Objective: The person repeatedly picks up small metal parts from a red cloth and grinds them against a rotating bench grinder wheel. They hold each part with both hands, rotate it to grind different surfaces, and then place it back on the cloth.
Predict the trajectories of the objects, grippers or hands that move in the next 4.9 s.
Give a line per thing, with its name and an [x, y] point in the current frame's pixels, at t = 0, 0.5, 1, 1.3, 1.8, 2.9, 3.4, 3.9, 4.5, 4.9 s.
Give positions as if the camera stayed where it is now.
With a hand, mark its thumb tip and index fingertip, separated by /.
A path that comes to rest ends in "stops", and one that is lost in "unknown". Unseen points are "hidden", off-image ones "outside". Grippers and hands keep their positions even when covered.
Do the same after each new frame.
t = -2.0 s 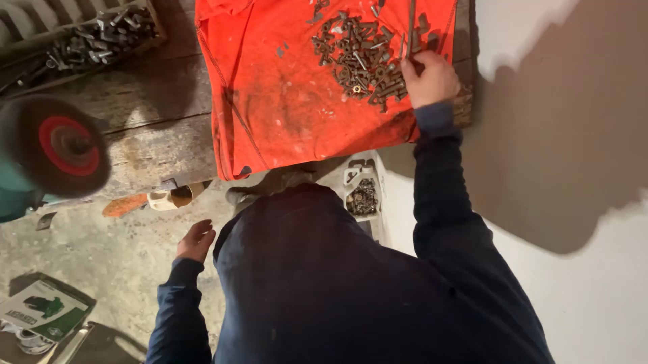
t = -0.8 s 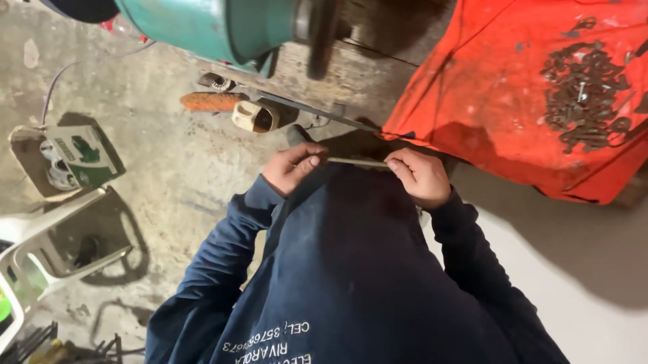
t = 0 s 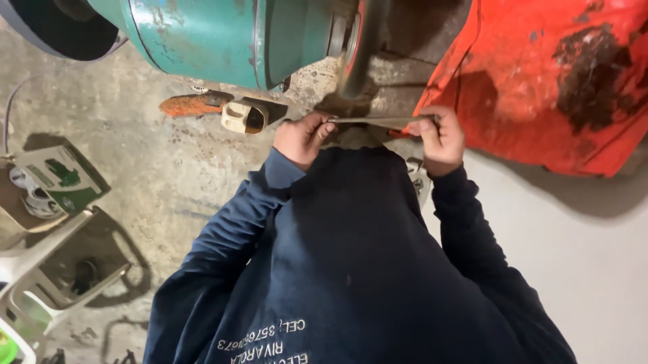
long metal rod: [377, 120] [375, 114] [372, 111] [366, 112] [379, 113] [360, 109] [341, 113] [335, 112] [340, 116] [340, 117]
left hand: [335, 125]/[331, 121] [331, 118]/[335, 115] [327, 114]/[335, 116] [318, 116]/[328, 116] [337, 114]/[344, 119] [342, 120]/[351, 122] [338, 115]/[353, 102] [334, 111]/[351, 105] [339, 112]/[354, 120] [338, 111]/[348, 122]
right hand: [427, 117]/[427, 109] [420, 115]/[424, 110] [415, 114]/[420, 111] [408, 114]/[413, 108] [428, 120]/[430, 120] [405, 111]/[414, 130] [365, 123]/[367, 118] [355, 119]/[357, 118] [357, 126]/[355, 124] [362, 120]/[362, 127]

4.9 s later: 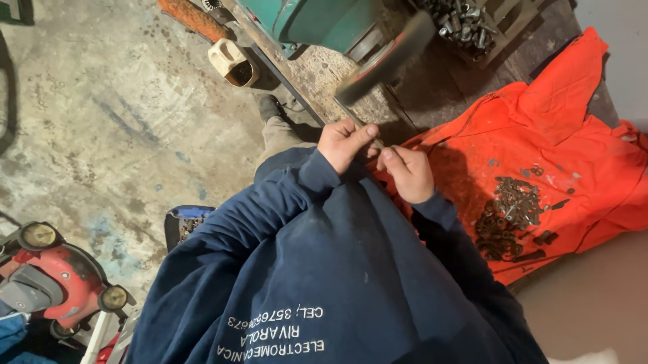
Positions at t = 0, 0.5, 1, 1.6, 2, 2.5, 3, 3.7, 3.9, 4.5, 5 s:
long metal rod: [368, 132] [366, 132] [367, 136] [395, 136] [384, 127] [336, 114] [353, 119] [387, 125] [373, 122] [330, 114] [335, 117]
left hand: [371, 127]/[370, 141] [371, 124]/[366, 139] [344, 128]/[344, 131] [349, 128]/[347, 122] [330, 123]/[330, 120] [283, 107]/[283, 106] [298, 109]/[296, 111] [329, 110]/[328, 127] [315, 108]/[316, 124] [275, 103]/[276, 122] [282, 109]/[285, 115]
right hand: [387, 150]/[377, 153] [390, 143]/[381, 163] [397, 155]/[392, 177] [417, 152]/[422, 147] [410, 132]/[424, 129] [363, 117]/[379, 103] [380, 124]/[394, 123] [421, 130]/[429, 127] [407, 128]/[416, 126] [369, 118]/[375, 115] [379, 119]/[377, 127]

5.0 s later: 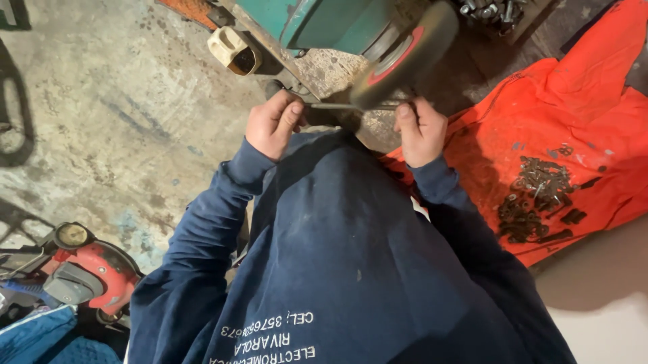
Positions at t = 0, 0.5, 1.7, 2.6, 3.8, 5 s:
long metal rod: [354, 106] [396, 108] [339, 100] [395, 108] [362, 133] [405, 121]
left hand: [298, 104]/[302, 110] [338, 98]/[337, 114] [278, 85]/[286, 106] [334, 92]/[341, 116] [352, 152]/[355, 142] [365, 120]/[355, 122]
right hand: [402, 104]/[399, 112] [446, 105]/[434, 111] [384, 104]/[385, 102] [441, 112]/[440, 112] [373, 148]/[373, 139] [423, 129]/[433, 121]

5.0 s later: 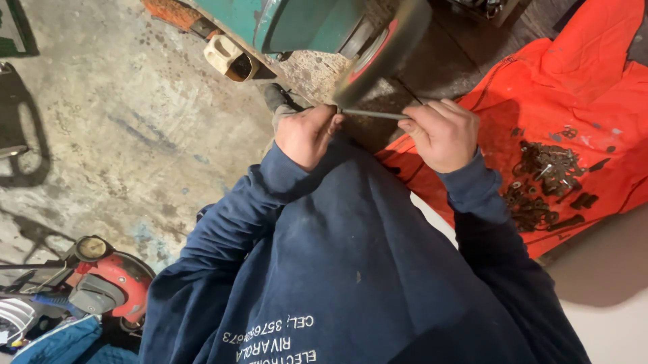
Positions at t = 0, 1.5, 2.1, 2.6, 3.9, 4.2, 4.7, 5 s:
long metal rod: [380, 115] [375, 115] [375, 112] [348, 107] [366, 111] [356, 107] [374, 114] [378, 114]
left hand: [340, 118]/[331, 122] [331, 117]/[325, 113] [331, 115]/[320, 118] [307, 109]/[294, 112] [319, 112]/[308, 115] [313, 106]/[300, 105] [330, 111]/[315, 111] [337, 115]/[324, 113]
right hand: [399, 121]/[409, 112] [395, 112]/[394, 114] [385, 117]/[392, 109] [357, 110]/[365, 105] [375, 109]/[383, 110] [365, 105]/[375, 110] [377, 122]/[382, 114] [386, 117]/[393, 110]

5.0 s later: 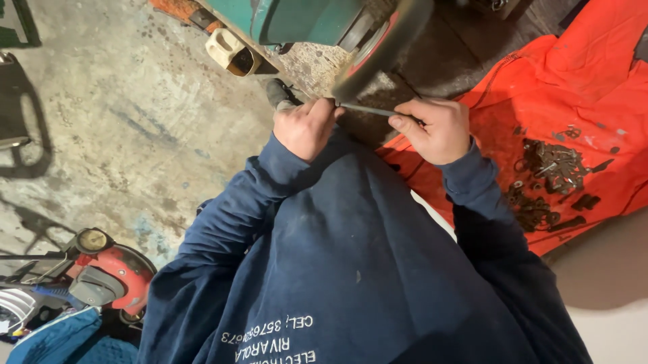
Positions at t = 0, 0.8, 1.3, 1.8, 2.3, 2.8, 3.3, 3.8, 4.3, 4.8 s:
long metal rod: [383, 112] [360, 106] [371, 135] [370, 133] [368, 134] stops
left hand: [340, 112]/[327, 109] [319, 107]/[307, 109] [333, 122]/[346, 127] [341, 116]/[349, 123] [342, 117]/[348, 125] [343, 116]/[348, 124] [344, 117]/[348, 125] stops
right hand: [391, 116]/[398, 108] [369, 110]/[379, 107] [373, 140]/[379, 133] [374, 138]/[372, 136] [376, 139]/[370, 146] [375, 142]/[375, 138] [378, 139]/[372, 151] [379, 139]/[371, 153] [377, 141]/[375, 159] [380, 139]/[376, 162]

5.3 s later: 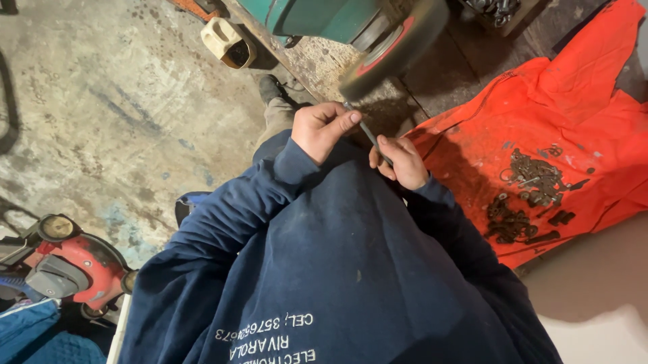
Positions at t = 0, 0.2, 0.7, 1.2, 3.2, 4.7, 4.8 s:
left hand: [355, 115]/[353, 123] [357, 118]/[358, 124] [357, 114]/[357, 121] [355, 112]/[359, 119] [347, 153]/[348, 140] [373, 175]/[372, 170] [373, 175]/[372, 169]
right hand: [382, 136]/[376, 164] [380, 139]/[371, 163] [375, 136]/[370, 158] [377, 135]/[371, 156] outside [531, 186]/[541, 182] [534, 187]/[544, 186]

